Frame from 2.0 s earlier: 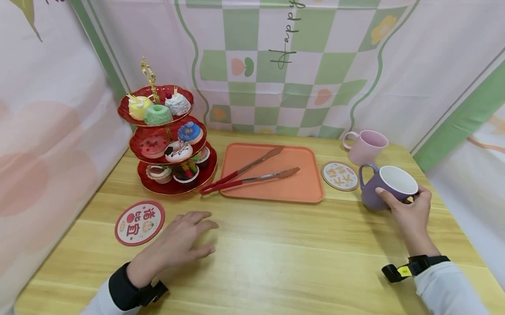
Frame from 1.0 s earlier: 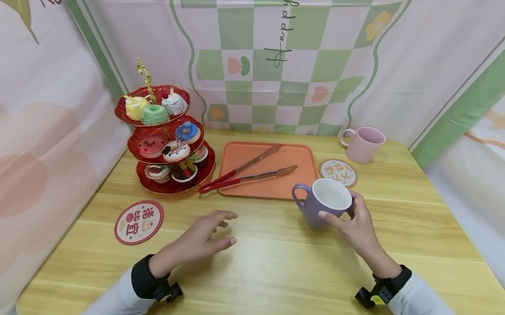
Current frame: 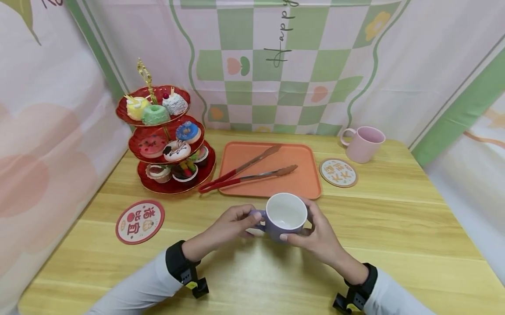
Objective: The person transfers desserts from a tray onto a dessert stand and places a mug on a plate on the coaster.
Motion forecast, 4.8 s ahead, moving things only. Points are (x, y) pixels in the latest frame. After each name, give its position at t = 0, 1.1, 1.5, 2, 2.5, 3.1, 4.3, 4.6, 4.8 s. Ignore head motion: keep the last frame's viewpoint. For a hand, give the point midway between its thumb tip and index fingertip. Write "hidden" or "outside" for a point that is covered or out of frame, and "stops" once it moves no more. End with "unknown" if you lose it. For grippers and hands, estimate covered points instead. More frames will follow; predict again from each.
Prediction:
purple mug with white interior: (285, 217) (262, 201) (243, 196) (218, 197) (189, 199) (160, 200) (132, 206) stops
left hand: (269, 221) (248, 206) (230, 202) (205, 204) (176, 204) (148, 204) (110, 214) stops
right hand: (297, 218) (293, 209) (297, 220) (312, 224) (317, 224) stops

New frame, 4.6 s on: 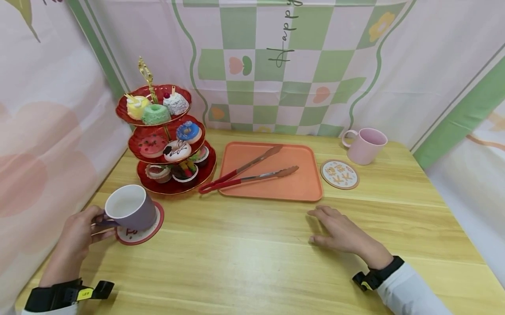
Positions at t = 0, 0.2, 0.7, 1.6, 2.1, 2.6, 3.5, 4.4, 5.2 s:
left hand: (109, 214) (112, 212) (107, 204) (169, 197) (196, 207) (217, 217) (234, 235) stops
right hand: (319, 226) (320, 226) (320, 224) (334, 211) (347, 201) (355, 189) (357, 178) (365, 177) (366, 172)

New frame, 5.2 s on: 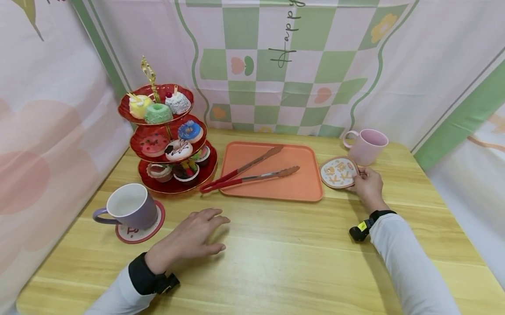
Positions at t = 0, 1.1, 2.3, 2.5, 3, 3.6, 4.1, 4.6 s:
white coaster with orange lettering: (339, 173) (320, 177) (268, 207) (262, 207) (256, 208) (247, 207) (228, 211) (206, 212)
left hand: (235, 235) (233, 231) (247, 209) (252, 208) (249, 208) (239, 206) (220, 209) (198, 211)
right hand: (366, 173) (347, 176) (294, 202) (289, 203) (284, 206) (290, 203) (300, 205) (307, 211)

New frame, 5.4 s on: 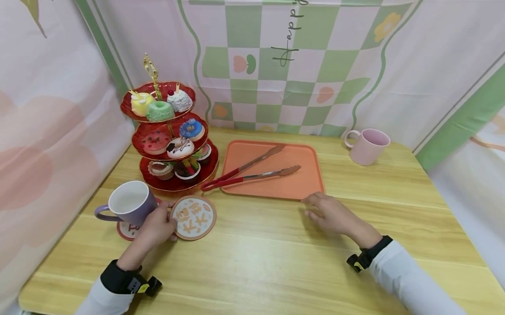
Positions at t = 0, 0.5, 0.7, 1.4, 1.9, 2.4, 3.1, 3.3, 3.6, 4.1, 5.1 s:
left hand: (183, 214) (185, 216) (187, 218) (211, 222) (228, 234) (233, 238) (236, 242) stops
right hand: (313, 208) (316, 211) (316, 211) (329, 194) (350, 175) (371, 161) (392, 154) (388, 149) (386, 147) stops

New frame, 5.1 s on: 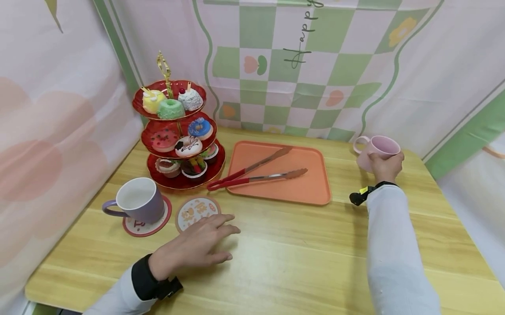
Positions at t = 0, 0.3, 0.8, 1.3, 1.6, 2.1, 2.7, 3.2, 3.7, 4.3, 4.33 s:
pink mug: (378, 152) (380, 153) (388, 154) (386, 158) (382, 159) (372, 164) (354, 177) (339, 186) (327, 193) (313, 200) (312, 201)
left hand: (244, 246) (244, 245) (244, 243) (246, 244) (246, 242) (246, 239) (247, 238) (247, 236) (250, 235) (254, 234) (254, 233)
right hand: (394, 150) (398, 150) (407, 150) (407, 156) (404, 158) (393, 165) (374, 177) (360, 187) (345, 194) (330, 202) (329, 202)

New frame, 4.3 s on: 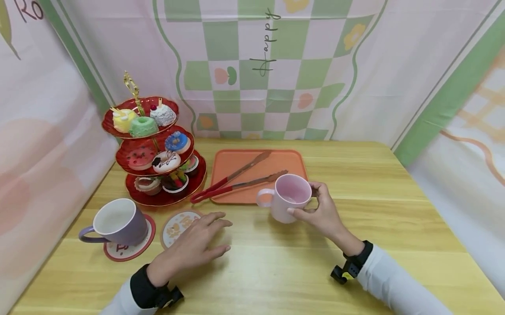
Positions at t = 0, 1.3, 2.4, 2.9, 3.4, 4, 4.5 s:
pink mug: (290, 198) (264, 215) (254, 215) (240, 214) (215, 213) (188, 215) hidden
left hand: (239, 237) (246, 219) (237, 220) (223, 217) (200, 219) (168, 226) unknown
right hand: (307, 198) (280, 216) (275, 217) (283, 233) (291, 237) (293, 239) unknown

